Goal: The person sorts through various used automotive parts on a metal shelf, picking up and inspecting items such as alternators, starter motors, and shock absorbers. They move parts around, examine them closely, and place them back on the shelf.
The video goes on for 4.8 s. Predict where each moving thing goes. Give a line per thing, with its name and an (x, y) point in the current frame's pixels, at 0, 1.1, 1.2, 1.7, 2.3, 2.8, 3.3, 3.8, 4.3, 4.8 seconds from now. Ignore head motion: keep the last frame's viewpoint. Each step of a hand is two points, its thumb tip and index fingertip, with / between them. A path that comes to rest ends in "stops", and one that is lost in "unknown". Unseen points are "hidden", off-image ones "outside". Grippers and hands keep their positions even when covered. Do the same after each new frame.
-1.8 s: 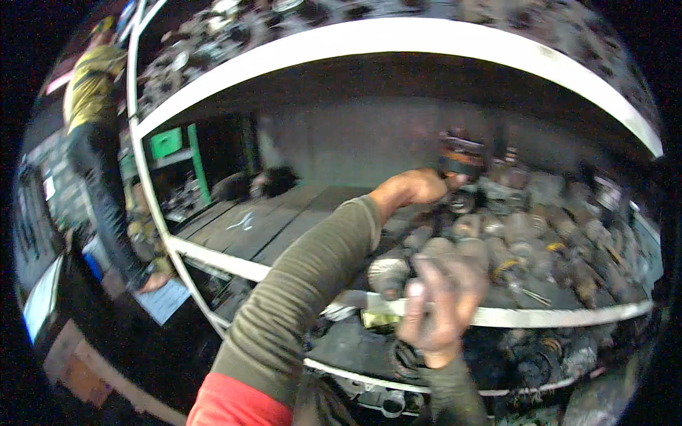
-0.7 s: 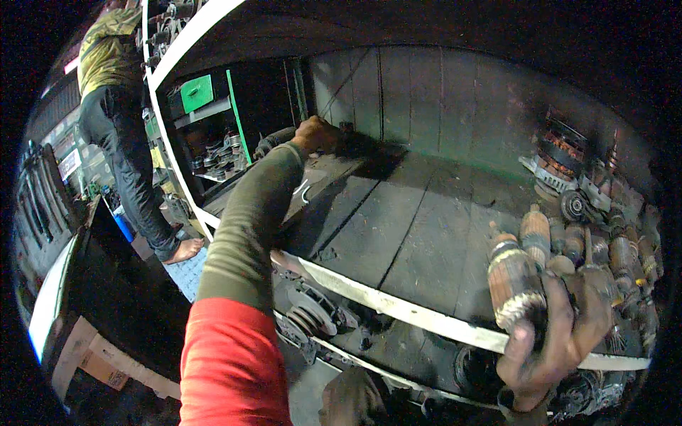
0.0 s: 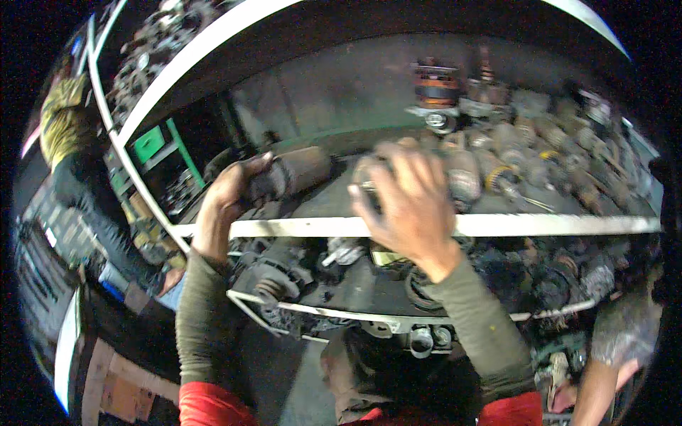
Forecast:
large rusty armature: (292, 174) (347, 90) (363, 82) (475, 112) (458, 126) stops
dark armature with long shaft: (221, 165) (221, 165) (221, 165) (221, 165) (221, 165) (227, 162) (233, 161) (286, 122) (382, 111) (389, 130)
left hand: (268, 154)/(277, 163) (360, 107)/(335, 59) (388, 97)/(359, 50) (482, 128)/(452, 100) (267, 130)/(255, 131) (224, 155)/(224, 148) (229, 163)/(224, 153) (288, 140)/(274, 105) (377, 105)/(355, 100) (394, 123)/(374, 122)
right hand: (358, 192)/(371, 165) (374, 125)/(363, 92) (394, 104)/(385, 81) (487, 124)/(469, 109) (480, 181)/(476, 146) (445, 190)/(456, 141) (457, 200)/(472, 147) (445, 196)/(449, 141) (472, 176)/(470, 137) (469, 183)/(469, 144)

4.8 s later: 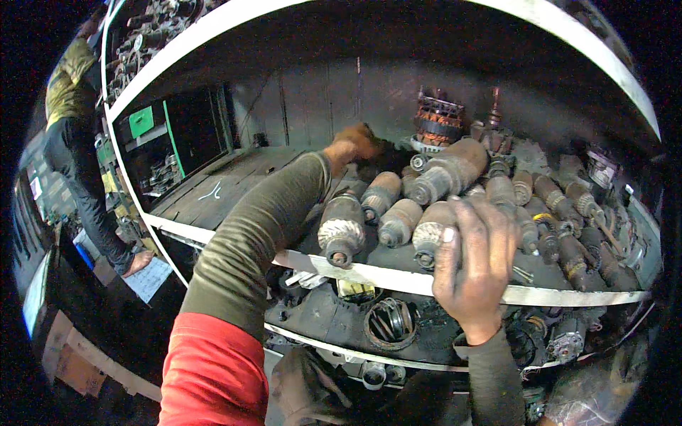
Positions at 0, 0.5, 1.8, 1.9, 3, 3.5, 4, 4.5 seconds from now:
small starter drive gear: (259, 140) (259, 140) (261, 136) (267, 136) (240, 126) (206, 303) (261, 353) (274, 366)
left hand: (386, 151)/(366, 146) (345, 146)/(330, 139) (184, 232)/(175, 214) (183, 235)/(175, 216) (170, 231)/(168, 216) (183, 300)/(195, 283) (244, 348)/(256, 342) (258, 360)/(271, 352)
right hand: (447, 242)/(457, 200) (477, 228)/(481, 200) (271, 136)/(270, 134) (274, 136)/(274, 134) (259, 128)/(244, 109) (225, 327)/(207, 291) (267, 365)/(270, 348) (272, 382)/(283, 372)

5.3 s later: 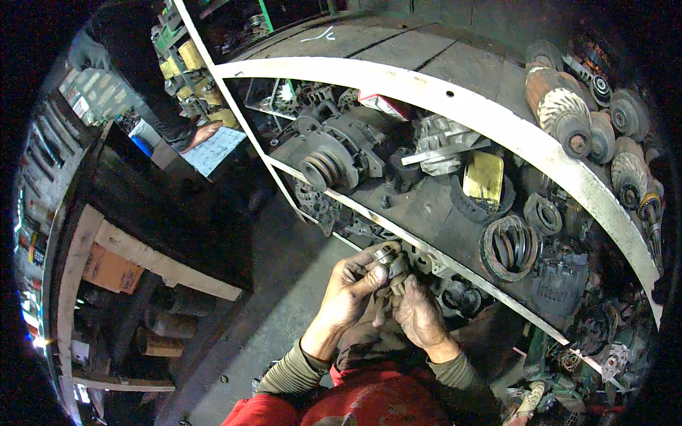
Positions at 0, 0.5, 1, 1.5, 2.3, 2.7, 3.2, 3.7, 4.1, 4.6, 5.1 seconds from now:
small starter drive gear: (392, 264) (393, 269) (401, 278) (416, 280) (437, 286) (438, 286) (439, 293) (448, 303) (444, 291) (444, 294) (443, 297)
left hand: (384, 267)/(396, 249) (393, 272)/(394, 255) (394, 273)/(402, 267) (415, 283)/(417, 265) (436, 287)/(436, 271) (434, 290)/(440, 279) (436, 295)/(443, 280) (444, 298)/(450, 283) (436, 285)/(442, 269) (437, 284)/(445, 280) (452, 305)/(448, 282)
right hand: (408, 277)/(388, 269) (395, 295)/(399, 281) (397, 302)/(410, 286) (411, 304)/(412, 298) (428, 304)/(444, 294) (442, 303)/(427, 298) (458, 302)/(427, 301) (471, 311)/(439, 324) (447, 313)/(442, 302) (433, 307)/(453, 300) (437, 314)/(428, 305)

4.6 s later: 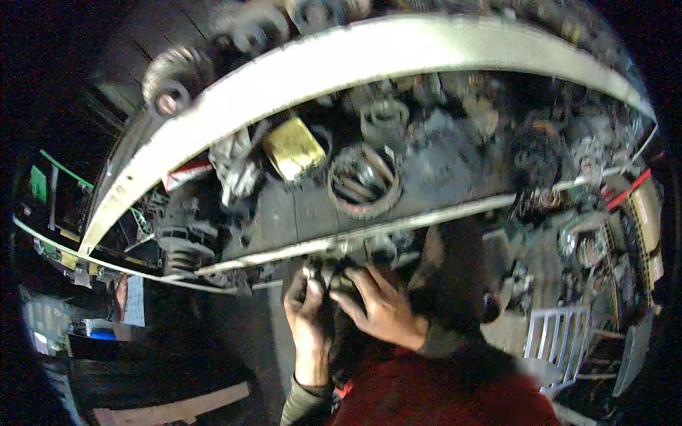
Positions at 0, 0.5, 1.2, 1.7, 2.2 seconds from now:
small starter drive gear: (334, 277) (339, 279) (409, 237) (549, 28) (548, 12)
left hand: (312, 278)/(322, 266) (336, 286)/(331, 263) (393, 290)/(357, 218) (160, 156)/(135, 142) (188, 159)/(179, 147)
right hand: (338, 294)/(351, 272) (352, 294)/(343, 290) (432, 258)/(425, 228) (575, 48)/(569, 20) (584, 45)/(566, 3)

